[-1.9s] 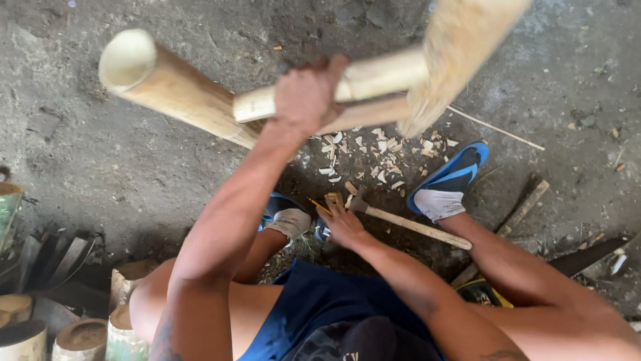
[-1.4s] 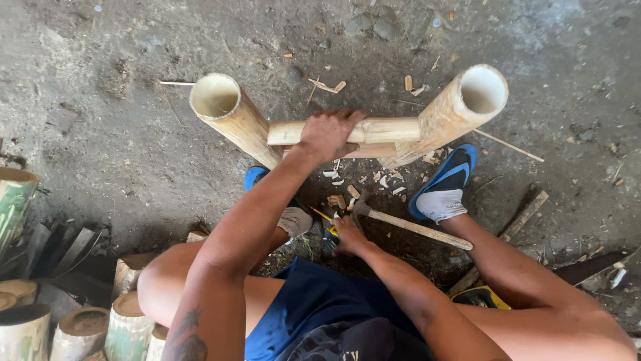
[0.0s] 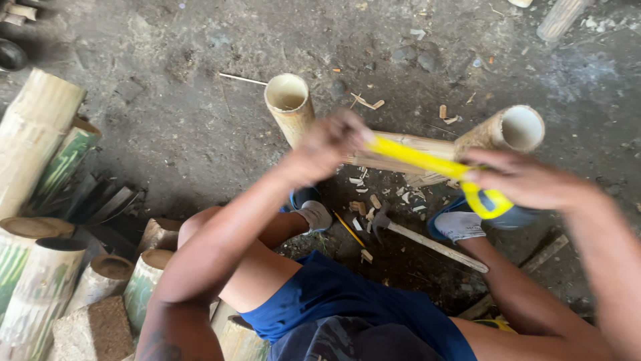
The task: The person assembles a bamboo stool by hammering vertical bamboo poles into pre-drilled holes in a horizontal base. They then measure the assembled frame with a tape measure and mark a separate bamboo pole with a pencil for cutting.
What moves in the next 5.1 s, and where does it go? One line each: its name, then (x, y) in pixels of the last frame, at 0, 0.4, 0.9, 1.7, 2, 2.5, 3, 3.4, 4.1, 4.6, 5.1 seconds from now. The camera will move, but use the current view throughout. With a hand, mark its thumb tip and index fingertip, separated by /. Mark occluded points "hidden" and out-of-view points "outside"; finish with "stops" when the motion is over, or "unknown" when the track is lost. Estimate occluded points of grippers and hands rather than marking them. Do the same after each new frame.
bamboo frame with two rungs: (391, 152) (391, 152) (391, 152) (357, 150) (366, 154) (347, 174) (393, 193) (403, 192) (367, 145) (367, 143) (366, 169)
yellow and black tape measure: (496, 202) (605, 164) (601, 162) (486, 223) (384, 242) (367, 229) stops
claw hammer with wooden handle: (423, 240) (423, 240) (423, 240) (423, 240) (423, 240) (423, 240) (433, 260) (442, 276) (519, 211) (557, 204) (583, 225)
left hand: (365, 136)/(363, 136) (243, 81)/(242, 91) (259, 94)/(244, 85) (378, 184)/(387, 162) (403, 199)/(423, 193) (369, 204)/(390, 175) (423, 209)/(436, 183) (436, 200)/(444, 183) (408, 156)/(411, 133) (407, 160)/(409, 137) (410, 172)/(415, 164)
right hand: (474, 182)/(465, 167) (564, 137)/(574, 131) (552, 132)/(551, 128) (467, 191)/(458, 204) (375, 219)/(380, 217) (384, 231)/(385, 229) (412, 228)/(415, 217) (418, 227)/(415, 229) (554, 167)/(543, 171) (570, 156)/(560, 162) (586, 193)/(569, 196)

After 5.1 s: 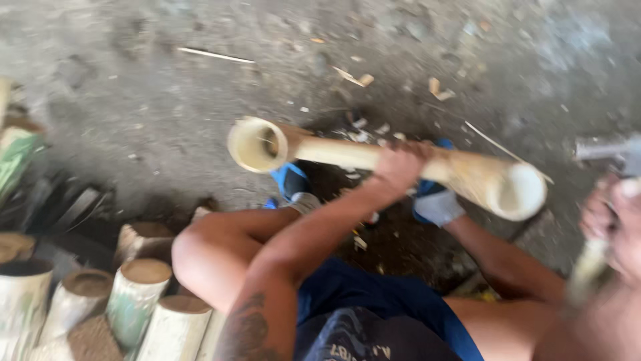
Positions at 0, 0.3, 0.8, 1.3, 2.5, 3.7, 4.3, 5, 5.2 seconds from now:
bamboo frame with two rungs: (371, 157) (399, 169) (398, 168) (380, 120) (374, 108) (374, 108) (374, 108) (378, 61) (371, 88)
yellow and black tape measure: (372, 217) (372, 217) (372, 217) (372, 217) (423, 194) outside (631, 162) (589, 228) (603, 235)
claw hammer with wooden handle: (606, 221) (478, 183) (440, 164) (480, 226) (493, 199) stops
left hand: (417, 160)/(422, 150) (436, 177)/(441, 162) (443, 178)/(444, 167) (425, 142)/(433, 109) (409, 162)/(410, 164) (243, 19)/(228, 33) (365, 150)/(373, 129) (391, 102)/(405, 78) (394, 111)/(409, 80)
right hand: (612, 187)/(592, 189) (472, 176)/(479, 175) (436, 161)/(448, 160) (432, 219)/(432, 210) (429, 216)/(425, 158) (587, 83)/(594, 72) (591, 124)/(574, 133) (572, 197)/(552, 202) (579, 199)/(557, 204)

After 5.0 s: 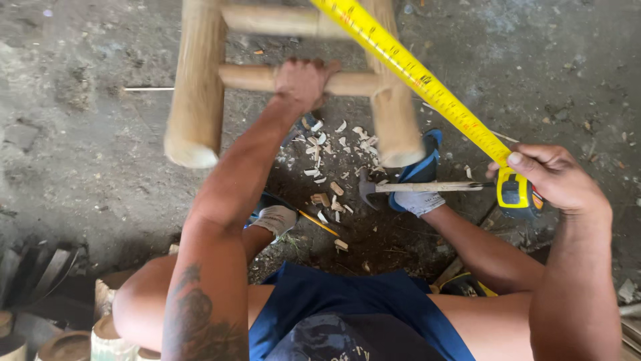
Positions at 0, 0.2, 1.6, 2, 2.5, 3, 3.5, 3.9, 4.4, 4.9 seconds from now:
bamboo frame with two rungs: (298, 60) (296, 89) (306, 113) (305, 98) (304, 103) (310, 105) (311, 106) (314, 103) (301, 103) (289, 107)
yellow and black tape measure: (519, 193) (530, 200) (614, 88) (454, 200) (320, 234) stops
claw hammer with wooden handle: (421, 188) (421, 188) (421, 188) (421, 188) (416, 178) (376, 186) (379, 174) (391, 178) (383, 209) (387, 214)
left hand: (321, 99)/(329, 71) (323, 108)/(330, 73) (335, 123)/(330, 87) (330, 112)/(319, 84) (331, 115)/(316, 92) (326, 106)/(320, 88) (323, 93)/(319, 88) (334, 108)/(321, 90) (289, 124)/(292, 82) (226, 65)/(213, 36)
right hand: (513, 158)/(498, 167) (519, 159)/(502, 168) (502, 63)/(499, 60) (417, 178)/(411, 185) (364, 186)/(370, 175) (363, 178)/(372, 163) (357, 147)/(368, 135) (364, 155)/(377, 144) (364, 196)/(373, 187) (424, 25)/outside

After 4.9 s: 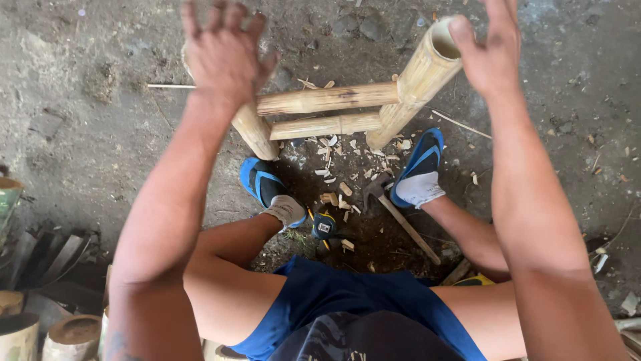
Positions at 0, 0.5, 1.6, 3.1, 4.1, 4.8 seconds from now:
bamboo frame with two rungs: (327, 102) (327, 108) (331, 106) (319, 99) (319, 99) (336, 88)
yellow and black tape measure: (324, 227) (324, 227) (360, 200) (434, 188) outside (434, 184)
left hand: (274, 61)/(265, 35) (222, 50)/(231, 50) (361, 217)/(362, 193) (398, 126)/(395, 112) (238, 46)/(237, 44) (330, 117)/(335, 97)
right hand: (456, 33)/(472, 3) (418, 41)/(423, 37) (449, 31)/(452, 30) (399, 125)/(376, 44) (482, 28)/(489, 29) (389, 146)/(395, 155)

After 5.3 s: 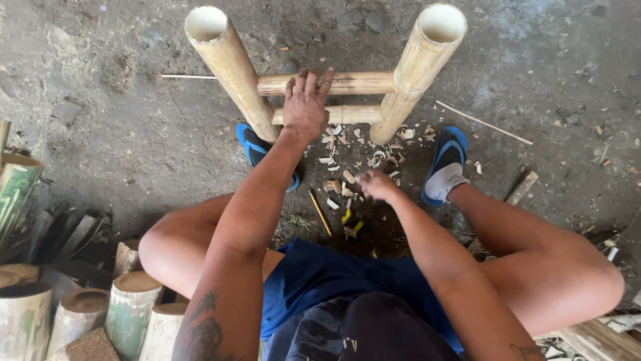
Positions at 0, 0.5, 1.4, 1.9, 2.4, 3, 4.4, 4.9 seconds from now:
bamboo frame with two rungs: (327, 87) (371, 66) outside outside stops
long green and tan bamboo pole: hidden hidden hidden (21, 294) (21, 294) (21, 294) (159, 260) outside
left hand: (319, 109)/(331, 66) (353, 72)/(375, 42) (467, 54)/(471, 37) (368, 75)/(362, 67) (304, 194)/(298, 193) (134, 233)/(144, 220) (156, 243)/(161, 211) outside
right hand: (358, 179)/(365, 176) (368, 115)/(370, 116) outside (370, 68)/(366, 73) (303, 183)/(302, 188) (113, 180)/(102, 156) (307, 73)/(318, 48) (350, 73)/(387, 8)

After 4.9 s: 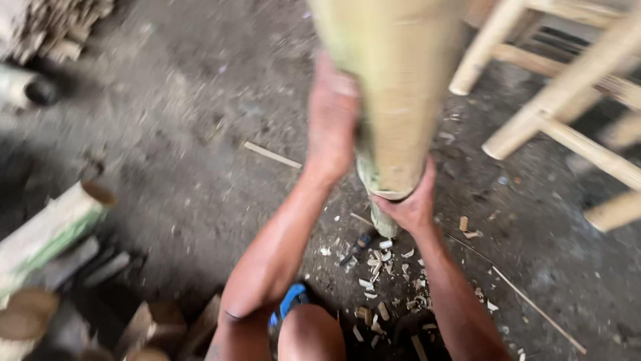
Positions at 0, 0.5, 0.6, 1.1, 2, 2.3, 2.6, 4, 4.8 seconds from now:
long green and tan bamboo pole: (391, 100) (594, 231) (625, 273) outside outside outside outside (611, 320) (481, 302)
left hand: (332, 95)/(336, 47) (422, 285)/(446, 221) (428, 304)/(459, 243) outside/(563, 358) outside outside outside (438, 274)/(484, 239) (318, 237)/(347, 208)
right hand: (372, 198)/(428, 152) (597, 295)/(637, 258) (630, 338)/outside outside outside outside outside (479, 294)/(490, 282) (379, 281)/(371, 264)

